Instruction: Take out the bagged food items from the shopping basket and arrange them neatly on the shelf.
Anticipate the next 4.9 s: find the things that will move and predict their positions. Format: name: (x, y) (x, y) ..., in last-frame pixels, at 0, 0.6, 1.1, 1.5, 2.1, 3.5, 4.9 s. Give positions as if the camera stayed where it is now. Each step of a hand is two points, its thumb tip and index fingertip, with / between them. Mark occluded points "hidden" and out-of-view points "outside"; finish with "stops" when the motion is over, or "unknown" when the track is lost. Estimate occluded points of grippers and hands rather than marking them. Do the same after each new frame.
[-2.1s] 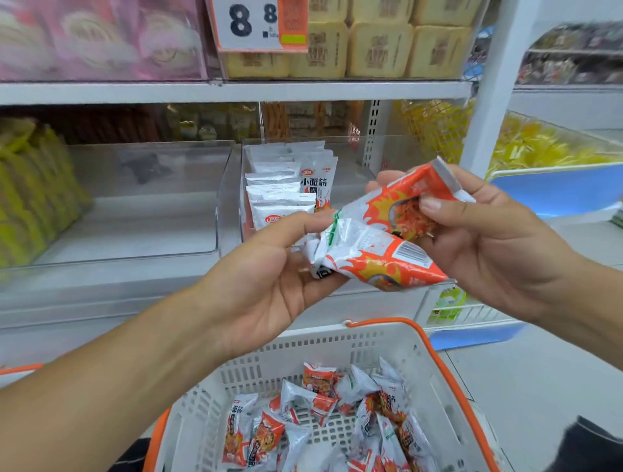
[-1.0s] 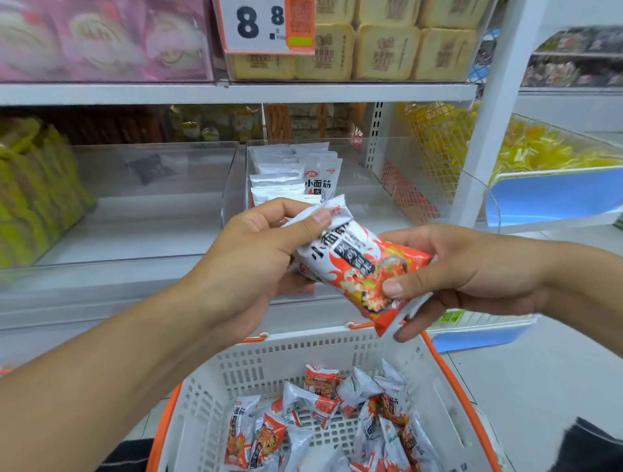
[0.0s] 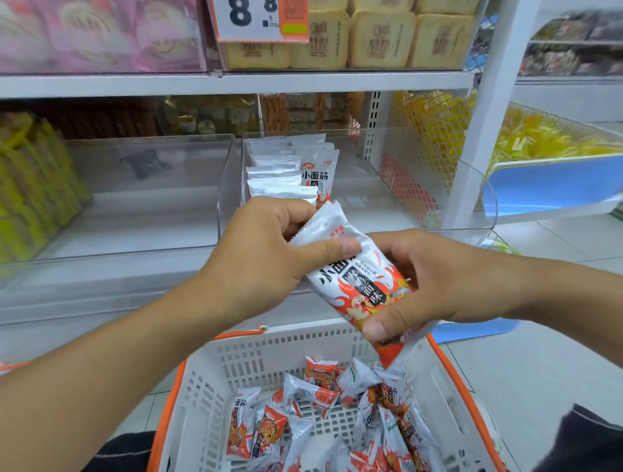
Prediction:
white and orange snack bag: (358, 280) (342, 175) (324, 200) stops
white and orange snack bag: hidden hidden hidden hidden (352, 465) (348, 211) (385, 162)
white and orange snack bag: hidden hidden hidden hidden outside (300, 245) (348, 176)
left hand: (359, 247)/(348, 242) (287, 208)/(278, 186) (287, 214)/(282, 184) (329, 298)/(319, 291) outside (245, 145)/(319, 217) (310, 160)/(299, 132)
right hand: (365, 332)/(341, 289) (327, 186)/(329, 184) (311, 212)/(327, 198) (384, 278)/(377, 275) outside/(352, 438) (374, 209)/(361, 226) (369, 180)/(352, 173)

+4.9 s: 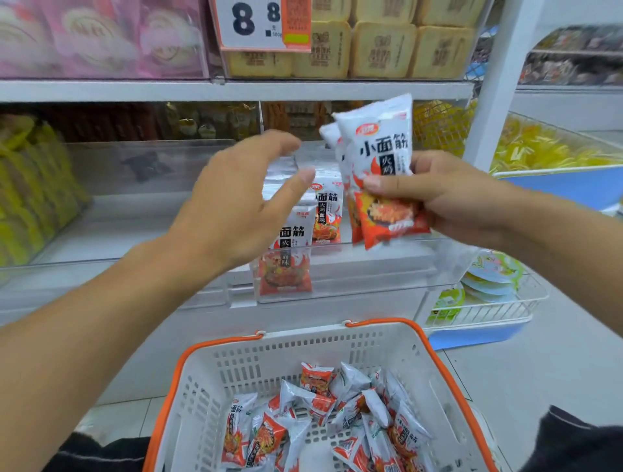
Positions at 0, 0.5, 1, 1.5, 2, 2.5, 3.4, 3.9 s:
white and orange snack bag: (385, 170) (330, 215) (333, 221) (323, 219) (327, 213) stops
white and orange snack bag: hidden hidden hidden hidden hidden hidden (357, 279) (362, 294)
white and orange snack bag: hidden hidden hidden hidden hidden hidden (283, 338) (328, 269)
left hand: (311, 169)/(300, 141) (283, 211)/(290, 185) (283, 217)/(290, 184) (292, 220)/(296, 186) outside/(282, 456) outside (316, 262)/(363, 303) (374, 338)/(367, 323)
right hand: (369, 190)/(352, 183) (318, 229)/(333, 213) (327, 217)/(348, 189) (332, 216)/(347, 209) outside/(363, 430) outside/(338, 459) (376, 249)/(362, 274) (370, 281)/(346, 248)

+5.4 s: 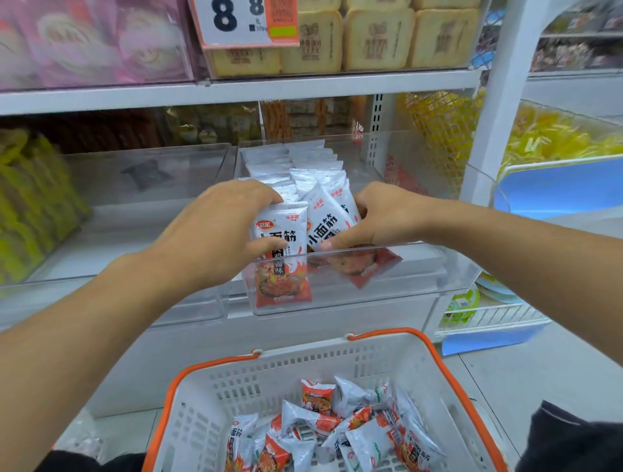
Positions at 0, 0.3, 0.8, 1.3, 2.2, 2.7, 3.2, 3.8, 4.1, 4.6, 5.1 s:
white and orange snack bag: (341, 234) (342, 230) (329, 249) (327, 247) stops
white and orange snack bag: hidden hidden hidden hidden hidden outside outside (324, 291) (344, 227) (344, 227) (367, 239)
white and orange snack bag: (273, 454) (273, 454) (273, 454) (273, 454) (273, 454) outside outside (310, 375) (335, 311) (354, 285) (383, 157)
left hand: (288, 241)/(278, 197) (289, 234)/(277, 194) (289, 230)/(283, 192) (287, 233)/(282, 187) outside/(267, 449) outside outside (312, 390)/(343, 332) (337, 301)/(352, 218) (303, 217)/(361, 212) (413, 319)/(376, 225)
right hand: (319, 248)/(342, 239) (328, 242)/(330, 231) (322, 232)/(329, 246) (324, 202)/(334, 223) outside/(356, 427) (344, 470)/(332, 424) outside/(332, 456) (360, 284)/(328, 283) (385, 221)/(373, 233) (373, 339)/(335, 224) (370, 218)/(349, 197)

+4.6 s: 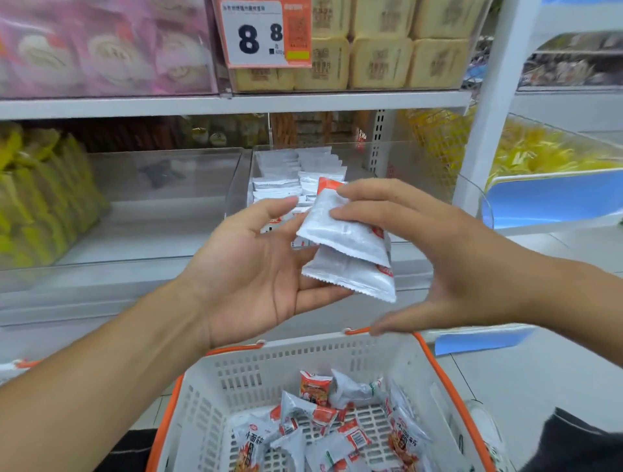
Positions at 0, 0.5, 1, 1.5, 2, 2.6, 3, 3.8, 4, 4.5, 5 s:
white and orange snack bag: (346, 224) (368, 232) (380, 242) (410, 229) (386, 187) (356, 183) stops
white and orange snack bag: (352, 271) (380, 166) (382, 183) (407, 182) hidden hidden hidden hidden hidden hidden hidden
white and orange snack bag: hidden hidden hidden hidden hidden hidden hidden hidden (322, 457) (364, 374) (345, 271)
white and orange snack bag: (251, 443) (251, 443) (251, 443) (251, 443) (251, 443) (251, 443) (251, 443) (251, 443) (253, 455) (304, 388) (350, 338)
left hand: (312, 213)/(360, 212) (399, 298)/(372, 223) (390, 303)/(367, 247) (409, 287)/(377, 241) (327, 223)/(318, 185) (319, 226)/(312, 193) (316, 225)/(315, 188) outside/(247, 432) (281, 468)/outside (323, 420)/(328, 403) (357, 371)/(374, 323)
right hand: (367, 317)/(338, 220) (367, 217)/(350, 198) (387, 242)/(371, 227) (410, 265)/(391, 221) (375, 199)/(406, 176) (357, 166)/(363, 144) (372, 170)/(383, 153) outside/(326, 458) (324, 454)/(321, 441) (344, 347)/(350, 349) (347, 237)/(346, 246)

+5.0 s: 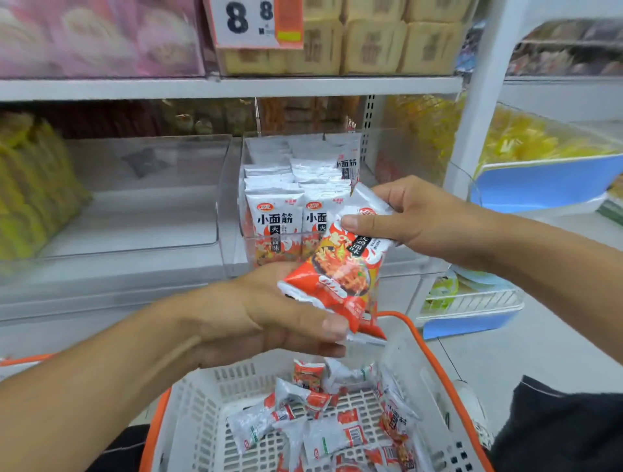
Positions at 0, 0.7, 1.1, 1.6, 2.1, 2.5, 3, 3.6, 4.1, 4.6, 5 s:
white and orange snack bag: (343, 258) (380, 246) (439, 163) (352, 191) (353, 182) (356, 177) stops
white and orange snack bag: (358, 321) (382, 199) (387, 170) hidden hidden hidden hidden hidden hidden hidden hidden
white and orange snack bag: hidden hidden hidden hidden hidden hidden outside (332, 437) (355, 329) (333, 228) (308, 261)
white and orange snack bag: (291, 443) (291, 443) (291, 443) (291, 443) (291, 443) (291, 443) (291, 443) (302, 435) (304, 367) (302, 301) (271, 254)
left hand: (360, 355)/(372, 308) (385, 317)/(370, 272) (364, 232)/(337, 172) (316, 224)/(298, 183) (313, 225)/(297, 182) (321, 221)/(312, 184) outside/(249, 431) (305, 461)/(296, 462) (307, 392)/(314, 363) (306, 269)/(355, 234) (314, 238)/(329, 236)
right hand: (344, 224)/(341, 233) (394, 259)/(375, 230) (434, 183)/(453, 152) (345, 194)/(342, 162) (345, 186)/(350, 147) (373, 177)/(388, 159) outside/(338, 428) (341, 470)/(353, 457) (338, 321)/(349, 314) (350, 255)/(326, 234) (366, 304)/(314, 270)

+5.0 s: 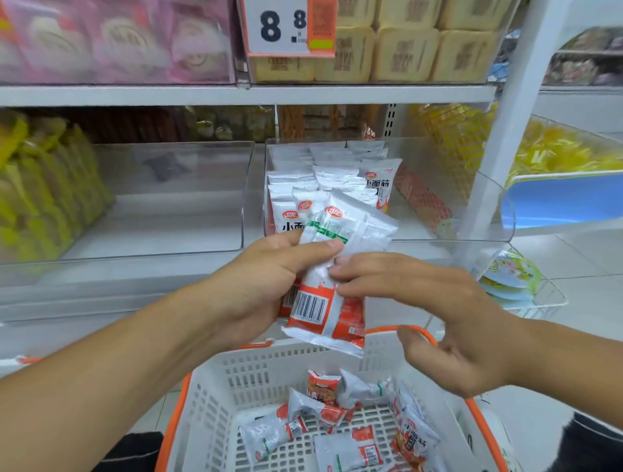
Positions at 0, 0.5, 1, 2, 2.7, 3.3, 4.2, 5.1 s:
white and orange snack bag: (339, 272) (377, 284) (365, 262) (437, 214) hidden hidden hidden hidden
white and orange snack bag: (297, 263) (322, 252) (349, 241) (405, 261) (385, 202) (385, 202) (385, 202) hidden
white and orange snack bag: (272, 432) (272, 432) (272, 432) (272, 432) (272, 432) (272, 432) (272, 432) (283, 450)
left hand: (344, 248)/(358, 247) (403, 302)/(405, 281) (344, 283)/(355, 216) (406, 320)/(381, 287) (331, 248)/(318, 199) (336, 248)/(320, 197) (331, 375)/(330, 350) outside/(261, 447)
right hand: (397, 320)/(344, 282) (377, 255)/(383, 216) (389, 201)/(375, 269) (410, 295)/(405, 252) (380, 208)/(382, 182) (385, 152)/(390, 165) (382, 258)/(382, 275) outside/(335, 450)

